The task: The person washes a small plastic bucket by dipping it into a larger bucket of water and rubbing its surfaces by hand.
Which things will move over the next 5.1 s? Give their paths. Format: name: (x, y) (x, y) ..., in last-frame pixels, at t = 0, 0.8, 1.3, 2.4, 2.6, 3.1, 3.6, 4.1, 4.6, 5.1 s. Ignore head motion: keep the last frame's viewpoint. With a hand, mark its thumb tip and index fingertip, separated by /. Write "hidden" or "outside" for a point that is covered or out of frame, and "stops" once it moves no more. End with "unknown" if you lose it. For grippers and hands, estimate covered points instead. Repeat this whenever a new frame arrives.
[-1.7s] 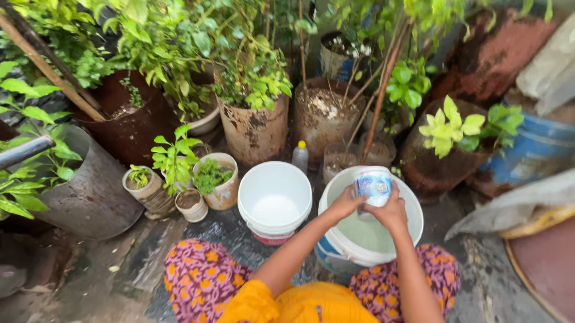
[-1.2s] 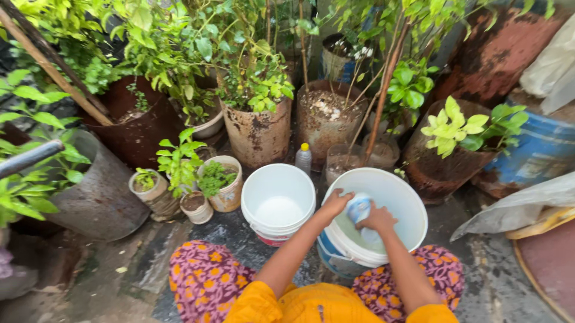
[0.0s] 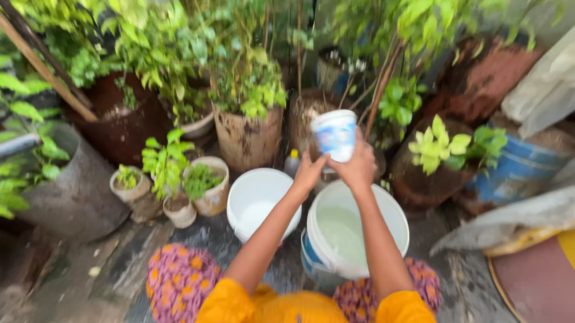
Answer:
small white plastic tub with blue label: (335, 135) (352, 219) (390, 184) (445, 40) (331, 45) (373, 197) (359, 218) (472, 121) (338, 101) (357, 224)
left hand: (329, 152)/(308, 144) (351, 199)/(338, 193) (379, 193)/(361, 164) (392, 122)/(380, 69) (352, 95)/(323, 61) (340, 163)/(324, 138) (342, 157)/(331, 134) (391, 154)/(378, 100) (330, 144)/(306, 119) (354, 201)/(342, 183)
right hand: (326, 159)/(360, 124) (346, 233)/(361, 207) (370, 208)/(416, 191) (371, 68)/(434, 47) (326, 72)/(361, 21) (372, 203)/(397, 183) (355, 228)/(370, 204) (428, 159)/(498, 140) (332, 125)/(364, 97) (350, 226)/(371, 212)

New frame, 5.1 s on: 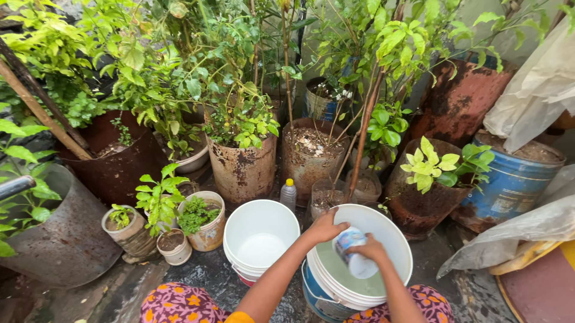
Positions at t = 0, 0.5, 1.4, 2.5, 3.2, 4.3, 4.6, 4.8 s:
small white plastic tub with blue label: (353, 249) (363, 226) (299, 135) (370, 236) (283, 63) (351, 251) (372, 225) (413, 191)
left hand: (347, 225)/(334, 207) (359, 224)/(335, 194) (306, 155)/(297, 143) (346, 222)/(334, 210) (296, 90)/(269, 69) (343, 222)/(327, 210) (362, 220)/(345, 198) (395, 225)/(375, 171)
right hand: (346, 251)/(367, 235) (359, 243)/(385, 221) (299, 153)/(319, 121) (365, 249)/(390, 228) (284, 92)/(311, 39) (346, 264)/(360, 232) (361, 244)/(396, 214) (381, 219)/(452, 200)

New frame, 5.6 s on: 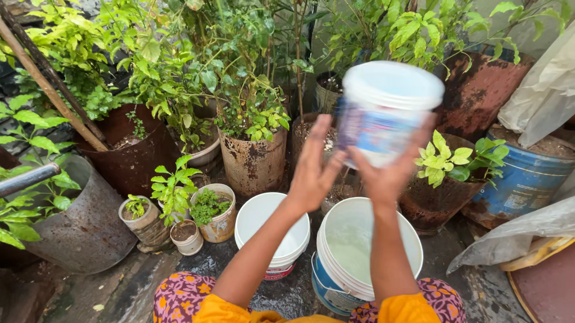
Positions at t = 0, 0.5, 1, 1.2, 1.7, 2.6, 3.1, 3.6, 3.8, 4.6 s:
small white plastic tub with blue label: (386, 112) (327, 63) (381, 225) (360, 239) (374, 234) (244, 75) (384, 98) (294, 133) (347, 152) (353, 243)
left hand: (342, 153)/(326, 117) (327, 101)/(308, 88) (345, 170)/(329, 157) (345, 176)/(331, 163) (346, 189)/(338, 179) (263, 145)/(228, 125) (270, 159)/(240, 137) (273, 166)/(250, 150) (289, 172)/(271, 155) (342, 192)/(325, 175)
right hand: (349, 148)/(430, 116) (323, 95)/(355, 44) (380, 235)/(393, 205) (357, 249)/(368, 221) (369, 254)/(389, 223) (245, 111)/(279, 50) (339, 154)/(429, 112) (295, 163)/(319, 113) (337, 172)/(373, 143) (351, 263)/(361, 225)

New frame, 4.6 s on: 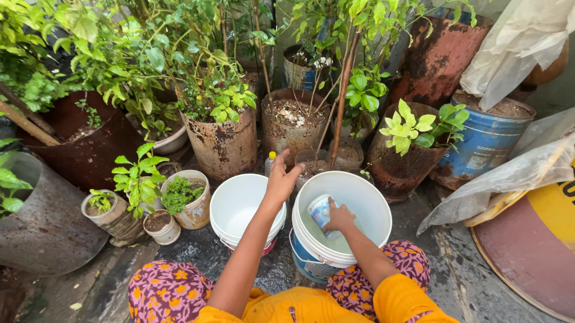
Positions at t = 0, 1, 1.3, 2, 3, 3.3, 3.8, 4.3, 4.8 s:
small white plastic tub with blue label: (323, 214) (346, 157) (142, 47) (322, 185) (334, 181) (346, 161) (221, 23) (360, 102) (267, 135)
left hand: (302, 165)/(287, 150) (328, 199)/(305, 132) (138, 67)/(143, 65) (320, 196)/(301, 179) (336, 202)/(311, 176) (336, 196)/(309, 153) (225, 55)/(186, 30) (316, 183)/(296, 130) (289, 178)/(252, 147)
right hand: (323, 233)/(330, 196) (349, 192)/(362, 165) (308, 187)/(308, 178) (329, 199)/(342, 180) (344, 191)/(346, 181) (341, 197)/(379, 156) (218, 36)/outside (301, 152)/(350, 109) (269, 163)/(288, 113)

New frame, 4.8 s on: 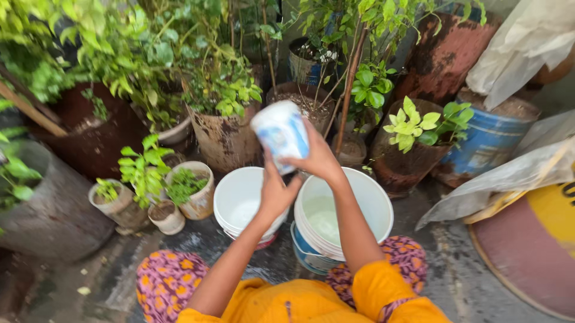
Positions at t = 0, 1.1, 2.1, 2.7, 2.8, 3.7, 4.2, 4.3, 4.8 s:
small white plastic tub with blue label: (282, 135) (343, 193) (254, 107) (255, 100) (270, 121) (326, 198) (346, 182) (348, 172) (273, 99)
left hand: (302, 177)/(267, 146) (333, 204)/(318, 181) (260, 129)/(234, 110) (264, 124)/(241, 108) (276, 144)/(254, 128) (319, 192)/(307, 181) (334, 194)/(315, 173) (337, 191)/(316, 166) (257, 149)/(212, 116)
right hand: (284, 162)/(303, 115) (335, 205)/(361, 186) (252, 133)/(281, 90) (259, 128)/(280, 84) (270, 145)/(291, 104) (323, 215)/(338, 188) (340, 199)/(369, 177) (339, 196)/(372, 170) (240, 139)/(268, 93)

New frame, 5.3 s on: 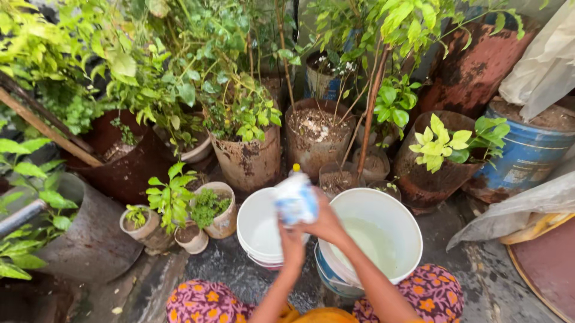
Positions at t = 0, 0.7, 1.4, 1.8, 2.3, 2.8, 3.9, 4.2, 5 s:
small white plastic tub with blue label: (296, 200) (342, 228) (385, 186) (175, 118) (349, 194) (338, 232) (219, 82) (235, 184) (348, 242)
left hand: (299, 220)/(279, 209) (329, 225)/(324, 221) (362, 248)/(328, 194) (210, 164)/(175, 155) (319, 216)/(302, 201) (340, 235)/(331, 224) (222, 145)/(186, 119) (244, 210)/(235, 197) (330, 222)/(326, 217)
right hand: (293, 226)/(307, 187) (340, 248)/(356, 217) (339, 226)/(399, 189) (179, 154)/(202, 89) (338, 217)/(371, 186) (344, 255)/(347, 217) (226, 152)/(264, 87) (238, 212)/(254, 166) (346, 260)/(337, 226)

